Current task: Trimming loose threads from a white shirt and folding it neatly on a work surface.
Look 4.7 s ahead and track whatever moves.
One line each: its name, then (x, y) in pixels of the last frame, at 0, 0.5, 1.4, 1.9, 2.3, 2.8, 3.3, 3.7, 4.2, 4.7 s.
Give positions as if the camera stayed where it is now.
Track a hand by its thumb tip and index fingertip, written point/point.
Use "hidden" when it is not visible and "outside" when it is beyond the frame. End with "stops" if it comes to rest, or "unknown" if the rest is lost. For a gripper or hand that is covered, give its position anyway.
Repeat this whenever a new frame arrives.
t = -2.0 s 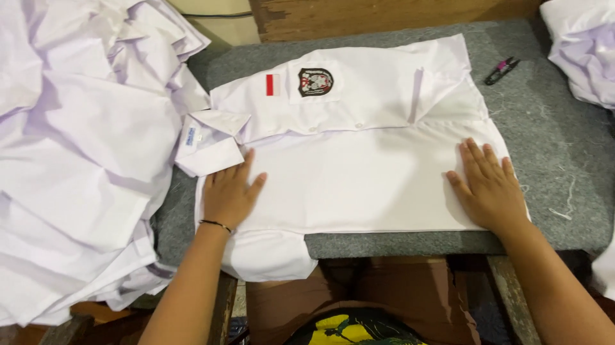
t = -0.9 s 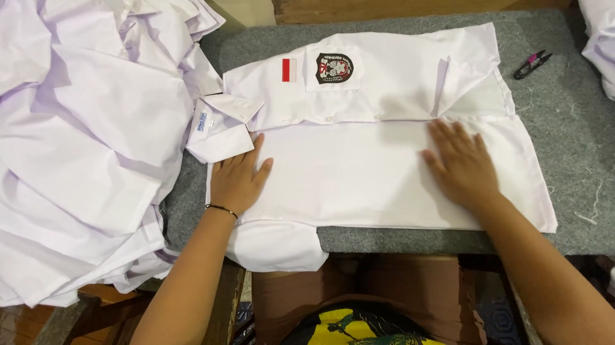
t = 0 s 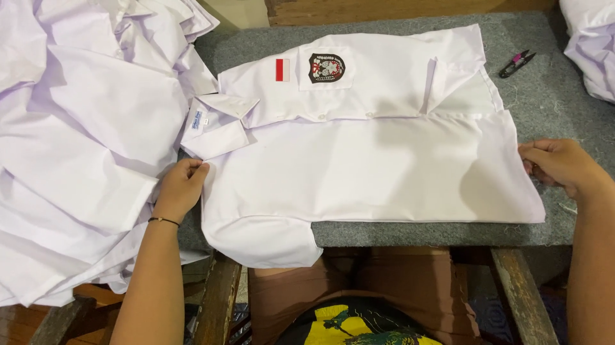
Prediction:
left hand: (206, 164)/(206, 169) (198, 163)/(196, 172) (194, 167)/(195, 174) (200, 173)/(191, 170) (211, 149)/(184, 145) (204, 155)/(181, 142) (215, 190)/(191, 176) (217, 205)/(212, 195) (319, 159)/(325, 141) (310, 163)/(305, 138)
right hand: (520, 151)/(514, 161) (536, 156)/(522, 160) (521, 142)/(531, 156) (518, 135)/(527, 152) (503, 110)/(510, 128) (505, 114)/(511, 123) (520, 157)/(542, 157) (526, 170)/(532, 170) (347, 167)/(345, 148) (367, 158)/(376, 127)

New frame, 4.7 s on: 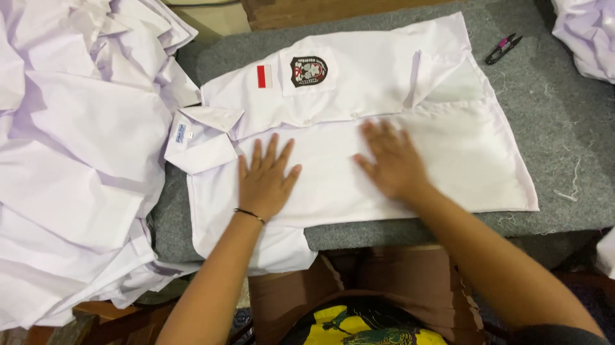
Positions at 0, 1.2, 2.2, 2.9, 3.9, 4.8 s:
left hand: (298, 167)/(291, 142) (326, 227)/(339, 215) (365, 220)/(375, 215) (392, 205)/(399, 186) (343, 177)/(336, 150) (335, 176)/(325, 149)
right hand: (356, 158)/(363, 126) (465, 222)/(452, 197) (537, 182)/(545, 188) (537, 190)/(550, 177) (324, 192)/(324, 162) (324, 175)/(324, 148)

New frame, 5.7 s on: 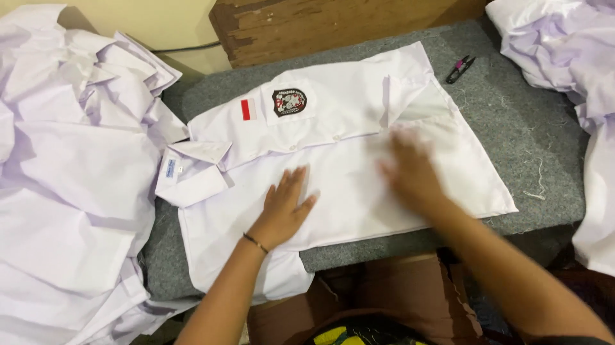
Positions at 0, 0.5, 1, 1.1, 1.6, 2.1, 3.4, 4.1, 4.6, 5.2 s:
white shirt with pocket badge: (327, 158) (327, 161) (325, 161) (325, 161) (325, 164) (329, 185) (340, 179) stops
left hand: (314, 198)/(304, 169) (265, 203)/(257, 177) (205, 233)/(202, 214) (204, 251)/(210, 230) (203, 277)/(208, 255) (211, 309)/(218, 281) (382, 163)/(391, 146) (397, 163)/(411, 146) (400, 164)/(408, 152) (396, 167)/(406, 154)
right hand: (384, 161)/(392, 136) (387, 178)/(389, 145) (452, 163)/(454, 143) (441, 187)/(437, 171) (467, 216)/(456, 207) (466, 243)/(458, 224) (461, 117)/(466, 122) (459, 133)/(472, 134) (411, 134)/(415, 105) (390, 129)/(379, 113)

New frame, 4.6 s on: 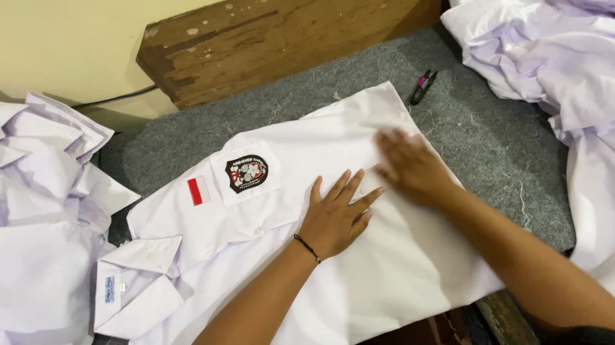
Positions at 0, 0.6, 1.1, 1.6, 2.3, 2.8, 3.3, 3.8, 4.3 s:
white shirt with pocket badge: (309, 225) (309, 225) (303, 230) (296, 230) (287, 233) (287, 228) (286, 226) (296, 227) (296, 226)
left hand: (370, 212)/(378, 192) (366, 216)/(375, 196) (148, 183)/(147, 195) (134, 191)/(145, 207) (97, 171)/(96, 161) (96, 155)/(87, 125) (99, 165)/(58, 121) (227, 167)/(221, 146) (250, 183)/(239, 160)
right hand: (379, 170)/(378, 139) (357, 164)/(342, 147) (378, 92)/(390, 84) (387, 92)/(387, 89) (404, 76)/(408, 77) (398, 70)/(406, 83) (399, 66)/(403, 71) (324, 130)/(318, 118) (317, 125)/(322, 101)

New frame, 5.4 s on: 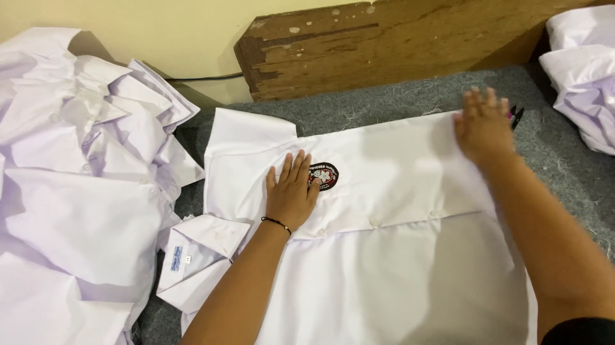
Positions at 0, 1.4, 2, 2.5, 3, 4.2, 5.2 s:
left hand: (316, 180)/(309, 157) (320, 180)/(311, 159) (344, 188)/(328, 159) (213, 163)/(194, 156) (209, 154)/(203, 161) (246, 181)/(229, 164) (275, 179)/(259, 158)
right hand: (454, 113)/(465, 90) (440, 161)/(438, 134) (359, 183)/(354, 158) (364, 180)/(359, 158) (365, 180)/(360, 159) (367, 181)/(361, 160) (392, 145)/(400, 121)

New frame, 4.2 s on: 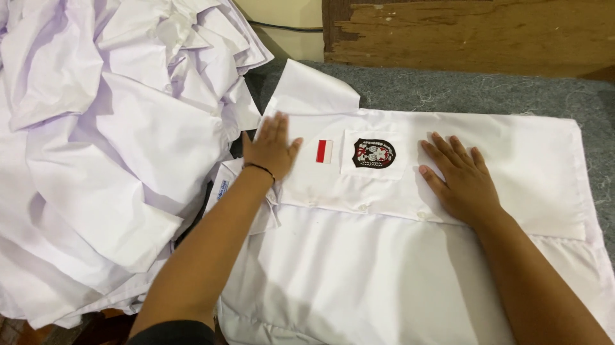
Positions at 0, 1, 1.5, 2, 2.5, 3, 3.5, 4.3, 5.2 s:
left hand: (299, 138)/(286, 118) (329, 143)/(317, 118) (345, 140)/(332, 110) (344, 144)/(334, 119) (329, 141)/(315, 121) (329, 141)/(315, 121) (333, 143)/(328, 121) (329, 142)/(311, 119) (363, 155)/(354, 130)
right hand: (424, 168)/(423, 145) (462, 139)/(479, 115) (435, 146)/(456, 116) (480, 145)/(502, 117) (450, 144)/(470, 118) (519, 173)/(534, 148) (371, 172)/(372, 137) (496, 137)/(507, 113) (507, 165)/(519, 136)

